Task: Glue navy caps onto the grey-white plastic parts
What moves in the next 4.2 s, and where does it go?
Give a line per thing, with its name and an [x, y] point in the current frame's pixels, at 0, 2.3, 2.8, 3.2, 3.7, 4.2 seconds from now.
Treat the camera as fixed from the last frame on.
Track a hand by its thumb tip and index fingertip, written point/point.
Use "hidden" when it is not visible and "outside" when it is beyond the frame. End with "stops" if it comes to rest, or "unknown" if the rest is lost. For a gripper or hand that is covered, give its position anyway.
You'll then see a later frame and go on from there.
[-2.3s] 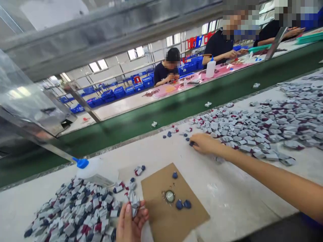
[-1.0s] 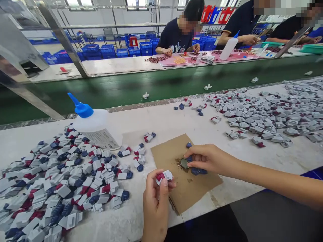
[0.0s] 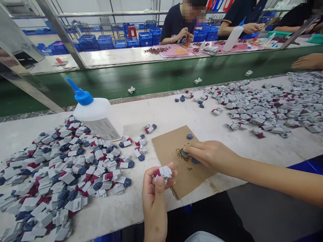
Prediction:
grey-white plastic part: hidden [161, 137] [160, 152] [160, 164] [159, 181] [154, 203]
navy cap: hidden hidden hidden hidden [194, 133] [183, 153]
right hand: [194, 152]/[188, 155] [169, 132]/[158, 128] [196, 130]/[186, 132] [196, 105]/[196, 103] [191, 138]/[195, 138] [186, 154]/[184, 154]

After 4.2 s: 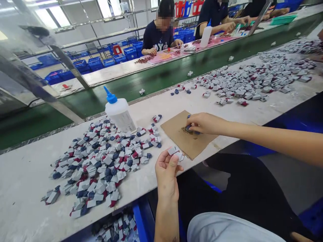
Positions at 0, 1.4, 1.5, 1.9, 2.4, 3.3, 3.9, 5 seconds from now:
grey-white plastic part: [176, 154] [201, 159] [200, 160] [200, 173] [192, 166] [187, 159] hidden hidden
navy cap: [188, 128] [208, 151] [210, 153] [226, 155] [221, 168] [199, 161] hidden hidden
grey-white plastic part: [231, 58] [231, 58] [231, 58] [231, 58] [231, 58] [231, 58] [147, 88] [165, 98]
left hand: [177, 152]/[172, 148] [206, 162]/[195, 155] [205, 162]/[195, 155] [201, 176]/[198, 172] [194, 171]/[177, 165] [191, 163]/[188, 156] [95, 121]/[95, 113] unknown
right hand: [191, 128]/[189, 129] [216, 155]/[208, 152] [218, 157]/[211, 156] [231, 163]/[226, 159] [226, 179]/[225, 171] [197, 166]/[203, 160] [143, 88]/[146, 83] [165, 101]/[159, 98]

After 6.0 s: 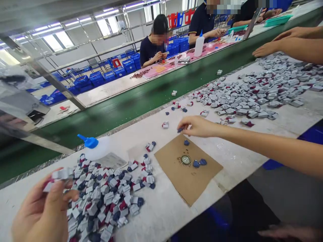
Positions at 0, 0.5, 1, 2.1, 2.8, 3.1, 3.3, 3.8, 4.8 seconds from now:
grey-white plastic part: [60, 178] [127, 220] outside outside outside outside outside outside hidden
navy cap: [180, 129] [186, 160] [189, 157] [191, 221] [190, 241] [190, 240] outside outside outside
left hand: [73, 180]/[65, 176] [128, 231]/[122, 214] outside [165, 233]/[168, 234] outside outside/[179, 238] outside [160, 232]/[181, 239] unknown
right hand: [183, 131]/[178, 131] [190, 161]/[188, 162] [190, 160]/[187, 158] [192, 235]/[188, 219] outside outside outside outside outside

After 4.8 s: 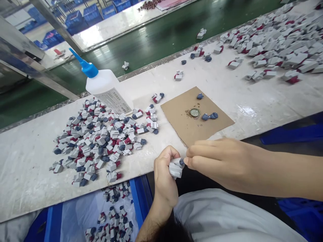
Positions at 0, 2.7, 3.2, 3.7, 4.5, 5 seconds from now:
grey-white plastic part: hidden [153, 39] [158, 75] [160, 79] stops
navy cap: [192, 56] [192, 56] [192, 56] [191, 57] [194, 113] [199, 109]
right hand: [198, 160]/[196, 172] [143, 75]/[136, 70] [163, 77]/[156, 71] [190, 59]/[190, 58] [200, 109]/[197, 113] [203, 106]/[201, 107]

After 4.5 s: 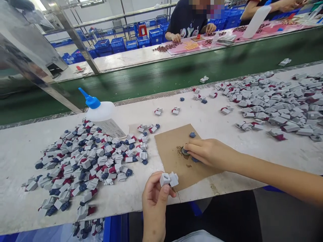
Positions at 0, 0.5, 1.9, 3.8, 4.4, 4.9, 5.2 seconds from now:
grey-white plastic part: [169, 179] [164, 175] [172, 177] [177, 152] hidden hidden hidden
navy cap: [185, 151] [187, 153] [180, 175] hidden hidden hidden hidden
grey-white plastic part: hidden hidden hidden hidden [177, 154] [162, 165] [158, 169]
navy cap: [204, 101] [204, 101] [204, 101] [204, 101] [205, 101] [187, 151] [184, 151]
left hand: [167, 182]/[166, 176] [157, 180]/[160, 181] [175, 181]/[169, 173] [176, 153]/[171, 142] [177, 154]/[177, 150] [164, 167]/[162, 165] [161, 171]/[159, 169]
right hand: [190, 150]/[188, 153] [189, 153]/[189, 152] [183, 178]/[181, 180] [190, 157]/[176, 148] [206, 102]/[199, 102] [190, 150]/[186, 151] [189, 150]/[187, 154]

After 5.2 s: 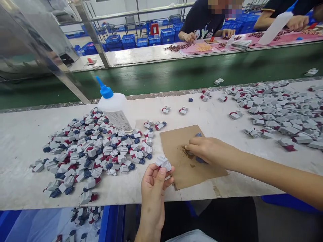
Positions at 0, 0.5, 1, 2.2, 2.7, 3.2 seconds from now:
grey-white plastic part: [164, 164] [177, 168] [178, 172] hidden hidden hidden
navy cap: [189, 151] [188, 162] [189, 169] hidden hidden hidden
grey-white plastic part: hidden hidden hidden [183, 80] [181, 147] [175, 171]
left hand: [167, 165]/[164, 164] [182, 171]/[177, 167] [183, 175]/[177, 171] unknown
right hand: [194, 150]/[191, 154] [192, 166]/[190, 163] [192, 172]/[191, 172] [181, 83]/[179, 77] [238, 122]/[230, 110] [206, 137]/[201, 133]

